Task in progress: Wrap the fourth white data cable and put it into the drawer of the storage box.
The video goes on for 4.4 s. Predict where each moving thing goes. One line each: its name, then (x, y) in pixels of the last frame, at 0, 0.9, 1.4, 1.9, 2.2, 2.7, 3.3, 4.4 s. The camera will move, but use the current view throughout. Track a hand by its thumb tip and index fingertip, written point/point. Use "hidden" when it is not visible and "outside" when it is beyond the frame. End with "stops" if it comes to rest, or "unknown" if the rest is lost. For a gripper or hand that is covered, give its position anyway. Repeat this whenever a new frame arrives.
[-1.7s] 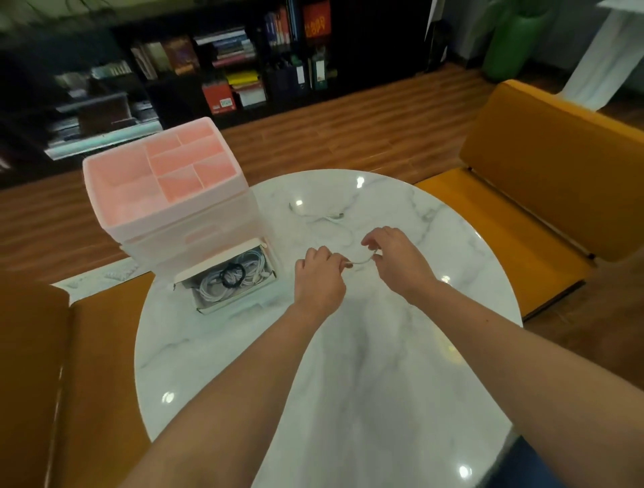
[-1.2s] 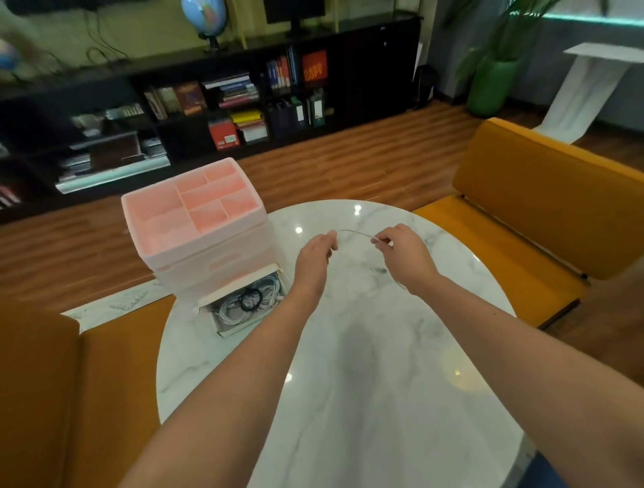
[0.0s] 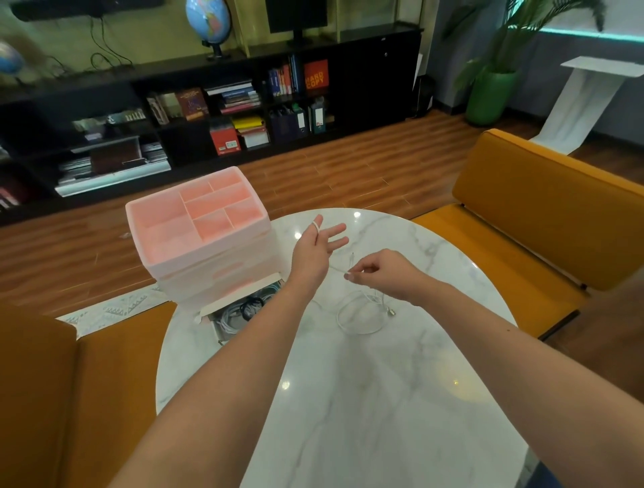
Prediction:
white data cable: (337, 268) (352, 230) (349, 259) (346, 246) (350, 246) (355, 222) (326, 251) (336, 264)
left hand: (320, 226)/(319, 214) (307, 218)/(323, 228) (291, 222)/(309, 227) (306, 237)/(323, 252) (301, 239)/(313, 241) (326, 229)/(344, 231) (309, 214)/(317, 212) (331, 248)/(355, 252)
right hand: (348, 273)/(349, 276) (369, 259)/(363, 266) (392, 279)/(386, 285) (385, 232)/(380, 231) (391, 235)/(388, 235) (361, 243)/(372, 234) (337, 268)/(343, 277) (363, 249)/(347, 249)

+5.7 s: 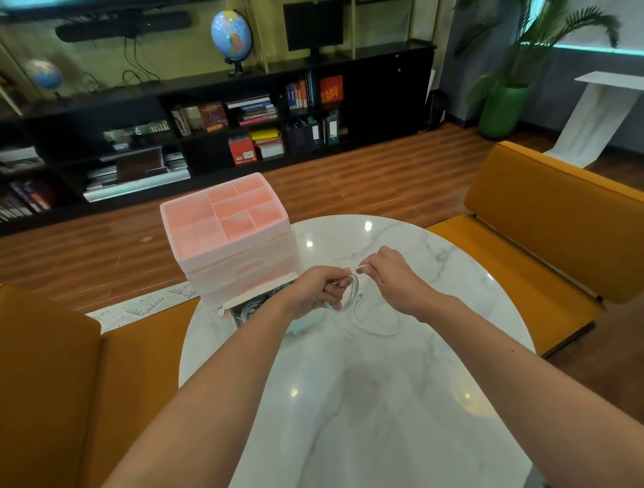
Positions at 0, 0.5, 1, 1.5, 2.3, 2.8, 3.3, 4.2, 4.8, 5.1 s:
white data cable: (351, 286) (351, 274) (353, 277) (349, 279) (356, 268) (357, 272) (368, 267) (360, 269) (354, 269) (352, 269)
left hand: (348, 270)/(342, 287) (341, 252)/(342, 270) (348, 251)/(352, 273) (343, 252)/(346, 272) (342, 246)/(350, 267) (346, 238)/(355, 258) (354, 245)/(365, 263) (360, 257)/(360, 265) (354, 270)/(353, 267) (347, 264)/(344, 266)
right hand: (365, 264)/(359, 268) (386, 258)/(379, 278) (369, 273)/(361, 268) (358, 280)/(353, 276) (335, 291)/(338, 283) (365, 339)/(366, 321) (363, 284)/(360, 282) (374, 266)/(370, 279) (365, 267)/(364, 284) (363, 269)/(360, 280)

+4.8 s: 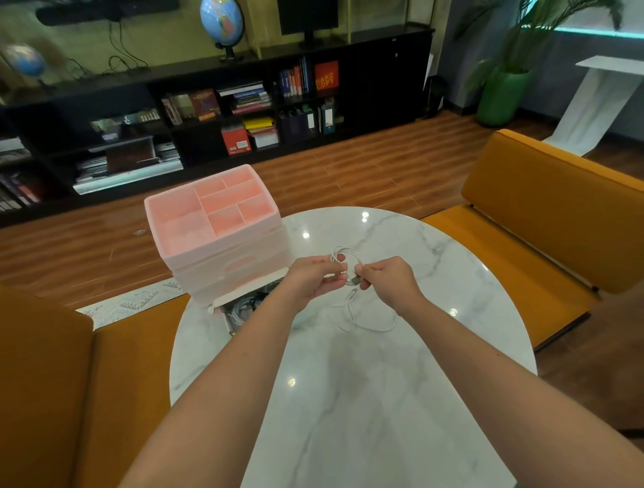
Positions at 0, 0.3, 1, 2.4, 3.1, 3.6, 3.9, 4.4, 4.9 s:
white data cable: (347, 266) (345, 265) (349, 262) (333, 255) (332, 262) (332, 255) (330, 252) (340, 261) (346, 261)
left hand: (347, 267)/(346, 262) (340, 259)/(336, 262) (341, 256)/(342, 253) (320, 251)/(322, 253) (321, 256)/(326, 263) (326, 259)/(330, 255) (323, 257)/(325, 254) (338, 270)/(324, 251) (346, 267)/(348, 256)
right hand: (359, 263)/(357, 280) (356, 265)/(353, 277) (361, 261)/(356, 272) (366, 262)/(362, 261) (365, 268)/(363, 278) (361, 270)/(357, 285) (356, 264)/(354, 271) (368, 263)/(361, 268) (348, 268)/(351, 260)

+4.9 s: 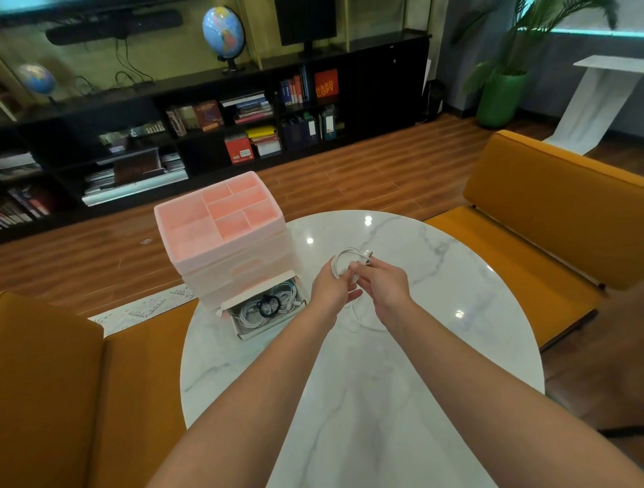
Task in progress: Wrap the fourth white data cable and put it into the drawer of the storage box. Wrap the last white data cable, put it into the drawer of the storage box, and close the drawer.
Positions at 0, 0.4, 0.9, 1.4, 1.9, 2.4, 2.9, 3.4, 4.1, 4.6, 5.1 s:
white data cable: (349, 262) (358, 260) (358, 266) (360, 269) (349, 273) (337, 294) (322, 293) (307, 316) (272, 313) (266, 304) (270, 300)
left hand: (350, 267)/(351, 256) (364, 263)/(359, 260) (353, 261)/(352, 263) (354, 265)/(358, 271) (336, 263)/(342, 260) (344, 267)/(340, 282) (314, 274)/(316, 275) (303, 297)/(298, 298) (263, 314)/(259, 315) (257, 309)/(256, 305) (267, 299)/(259, 303)
right hand: (352, 268)/(354, 260) (370, 258)/(362, 256) (363, 260)/(362, 254) (364, 263)/(359, 258) (341, 283)/(339, 274) (346, 306)/(347, 282) (334, 293)/(340, 293) (323, 310)/(326, 313) (281, 311)/(284, 307) (276, 306)/(272, 296) (301, 295)/(297, 287)

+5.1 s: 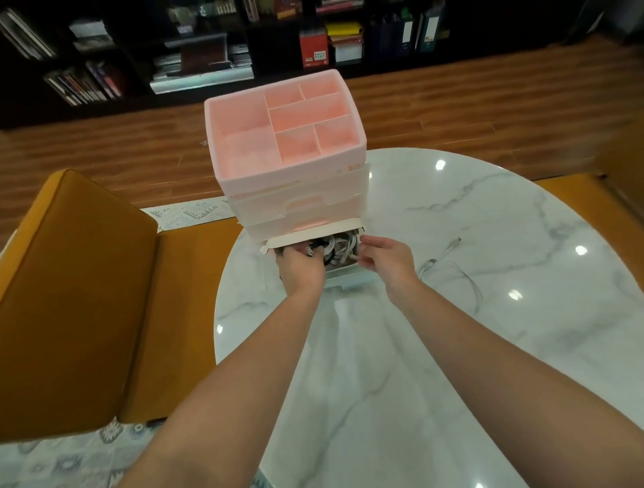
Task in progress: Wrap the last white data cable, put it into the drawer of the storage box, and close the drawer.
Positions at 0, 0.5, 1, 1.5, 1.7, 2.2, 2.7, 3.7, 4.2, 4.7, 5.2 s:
white data cable: (450, 277) (434, 284) (449, 299) (444, 291) (427, 296) (429, 259) (400, 248) (402, 253) (402, 275) (422, 247) (402, 241)
left hand: (320, 246)/(310, 248) (416, 293)/(416, 294) (430, 264)/(435, 289) (445, 217)/(446, 241) (450, 239)/(442, 261) (413, 248)/(420, 276) (385, 209)/(411, 223) (402, 222)/(413, 248) (406, 224)/(422, 249) (423, 236)/(418, 266) (405, 197)/(423, 214)
right hand: (363, 251)/(360, 240) (450, 312)/(444, 303) (462, 306)/(456, 308) (463, 318)/(450, 321) (481, 308)/(463, 288) (445, 251)/(451, 254) (411, 282)/(397, 297) (422, 249)/(406, 277) (421, 285)/(445, 315) (440, 243)/(448, 268) (400, 267)/(390, 302)

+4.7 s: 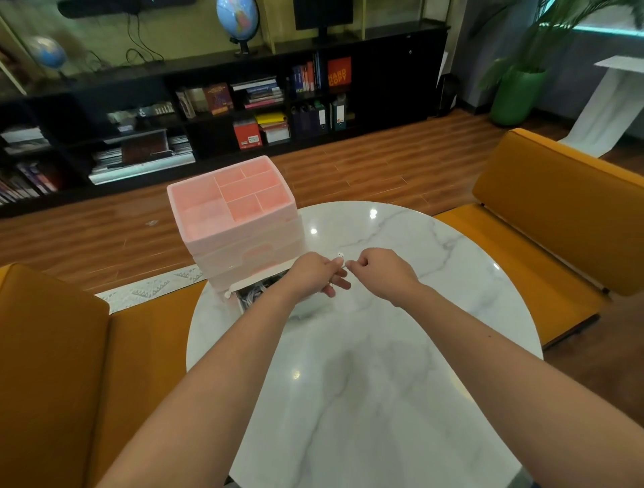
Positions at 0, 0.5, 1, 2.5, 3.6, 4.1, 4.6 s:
white data cable: (341, 262) (326, 259) (333, 270) (329, 257) (339, 254) (343, 255) (353, 250)
left hand: (341, 254)/(344, 277) (324, 231)/(339, 241) (338, 246)/(350, 263) (321, 252)/(327, 244) (322, 237)/(334, 245) (329, 239)/(340, 248) (335, 238)/(349, 246)
right hand: (352, 257)/(362, 273) (328, 276)/(328, 303) (361, 272)/(351, 280) (335, 275)/(326, 284) (350, 278)/(345, 267) (356, 267)/(340, 258) (365, 234)/(354, 246)

